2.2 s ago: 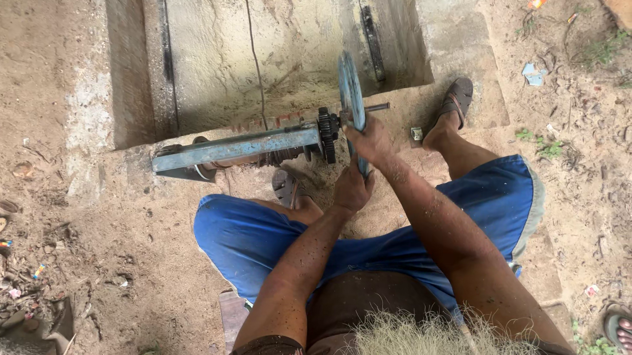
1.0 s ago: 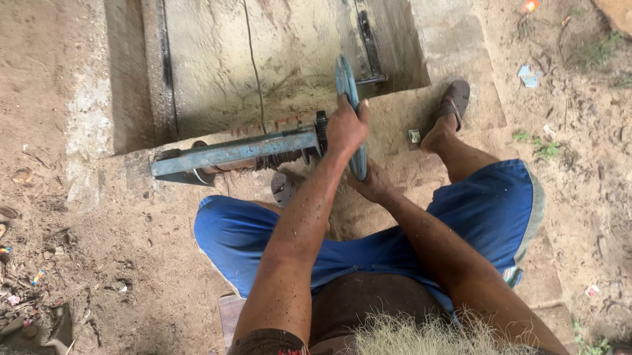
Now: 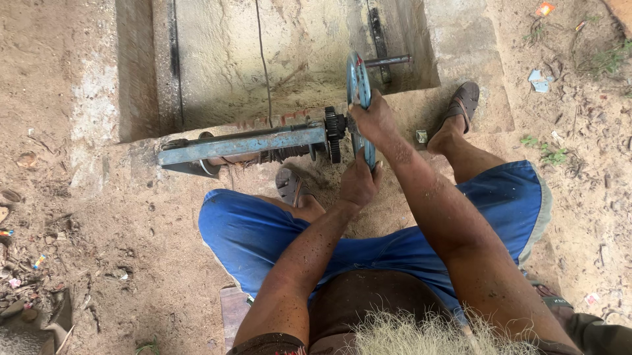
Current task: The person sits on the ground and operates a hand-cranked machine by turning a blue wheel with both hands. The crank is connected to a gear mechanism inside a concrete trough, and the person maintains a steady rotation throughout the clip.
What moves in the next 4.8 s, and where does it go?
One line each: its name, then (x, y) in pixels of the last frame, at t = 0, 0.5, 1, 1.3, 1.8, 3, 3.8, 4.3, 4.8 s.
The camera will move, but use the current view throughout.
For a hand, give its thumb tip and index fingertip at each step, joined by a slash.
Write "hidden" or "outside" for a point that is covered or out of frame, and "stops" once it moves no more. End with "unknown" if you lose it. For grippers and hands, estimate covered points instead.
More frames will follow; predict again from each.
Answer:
left hand: (380, 166)/(367, 149) (359, 173)/(360, 166) (371, 84)/(352, 95) (374, 100)/(354, 102) (384, 139)/(359, 120) (343, 124)/(340, 121) (377, 111)/(356, 110) (378, 137)/(362, 124) (379, 156)/(364, 137)
right hand: (351, 105)/(363, 99) (357, 146)/(363, 136) (359, 162)/(366, 152) (357, 170)/(363, 159) (397, 143)/(394, 143) (360, 156)/(360, 155) (360, 179)/(360, 152) (379, 92)/(380, 91) (352, 112)/(363, 100)

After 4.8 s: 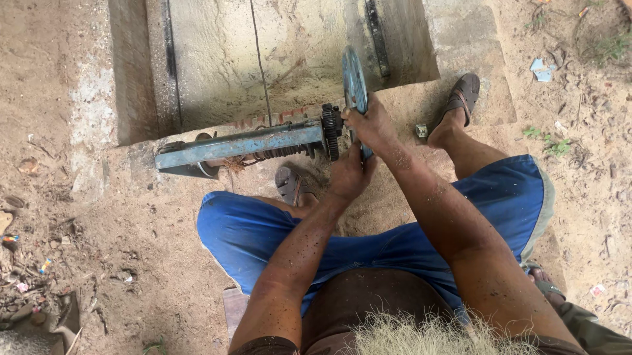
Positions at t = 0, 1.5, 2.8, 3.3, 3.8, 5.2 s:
left hand: (376, 155)/(360, 137) (373, 100)/(348, 90) (363, 153)/(361, 145) (363, 79)/(346, 78) (369, 92)/(353, 93) (361, 146)/(357, 132)
right hand: (347, 112)/(359, 99) (365, 147)/(358, 147) (353, 128)/(359, 116) (355, 142)/(362, 127) (367, 141)/(367, 129) (353, 113)/(362, 96)

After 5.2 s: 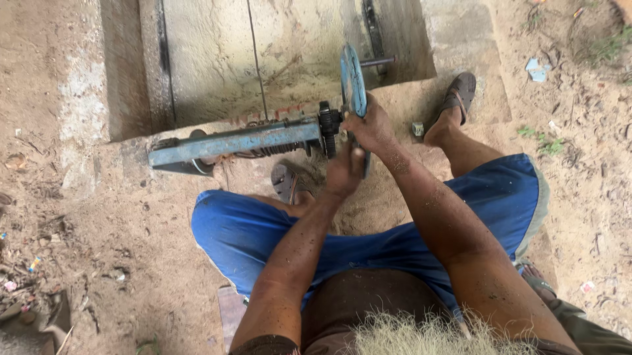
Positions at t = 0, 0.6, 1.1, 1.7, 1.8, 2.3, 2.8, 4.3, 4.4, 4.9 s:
blue hand wheel with crank handle: (354, 106) (355, 108) (375, 118) (346, 108) (344, 106) (352, 111) (355, 109) (354, 109) (354, 108) (356, 113)
left hand: (359, 146)/(354, 132) (356, 71)/(341, 76) (392, 90)/(369, 78) (372, 138)/(347, 118) (367, 142)/(347, 123) (336, 121)/(334, 111) (364, 67)/(352, 80) (348, 157)/(346, 146) (338, 125)/(336, 121) (366, 78)/(354, 96)
right hand: (350, 113)/(359, 95) (354, 134)/(363, 111) (385, 147)/(390, 129) (337, 80)/(364, 48) (335, 83)/(362, 68) (350, 118)/(374, 87) (351, 161)/(375, 126) (353, 137)/(355, 128) (355, 148)/(355, 141) (348, 175)/(354, 165)

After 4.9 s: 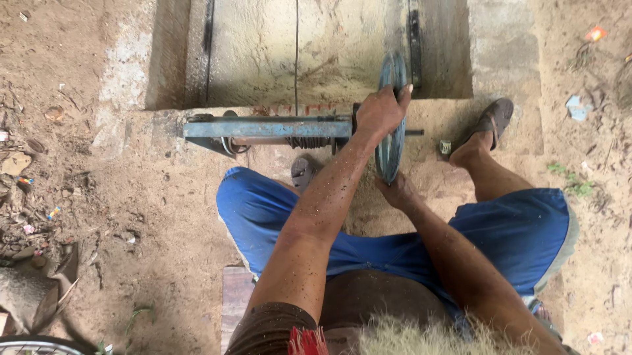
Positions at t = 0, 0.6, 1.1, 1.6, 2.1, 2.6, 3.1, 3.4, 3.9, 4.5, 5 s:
left hand: (408, 85)/(391, 101) (402, 154)/(391, 141) (383, 175)/(385, 165) (406, 75)/(383, 78) (410, 102)/(388, 98) (405, 137)/(390, 121) (397, 167)/(391, 154) (370, 109)/(367, 100) (410, 90)/(391, 91) (402, 154)/(387, 135) (390, 184)/(390, 165)
right hand: (372, 177)/(379, 169) (406, 70)/(410, 77) (386, 125)/(394, 122) (383, 151)/(385, 146) (379, 182)/(384, 166) (411, 90)/(434, 61) (384, 122)/(410, 91) (382, 135)/(407, 101) (394, 176)/(402, 140) (384, 87)/(394, 86) (384, 115)/(392, 114)

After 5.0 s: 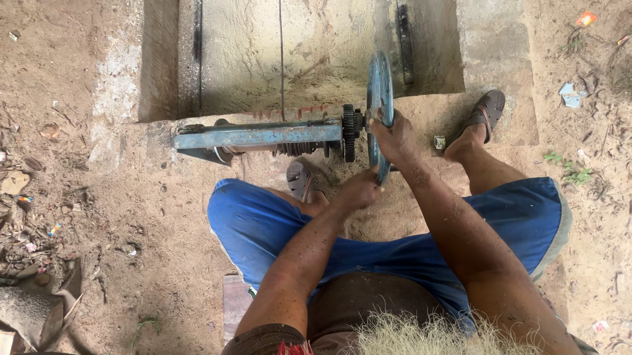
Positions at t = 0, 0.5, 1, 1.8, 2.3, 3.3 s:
left hand: (385, 188)/(384, 169) (376, 91)/(368, 93) (415, 111)/(397, 108) (399, 169)/(378, 144) (363, 133)/(359, 126) (398, 131)/(379, 117)
right hand: (375, 121)/(383, 119) (372, 155)/(376, 150) (372, 193)/(376, 172) (373, 107)/(380, 100) (375, 151)/(380, 138) (423, 97)/(437, 63)

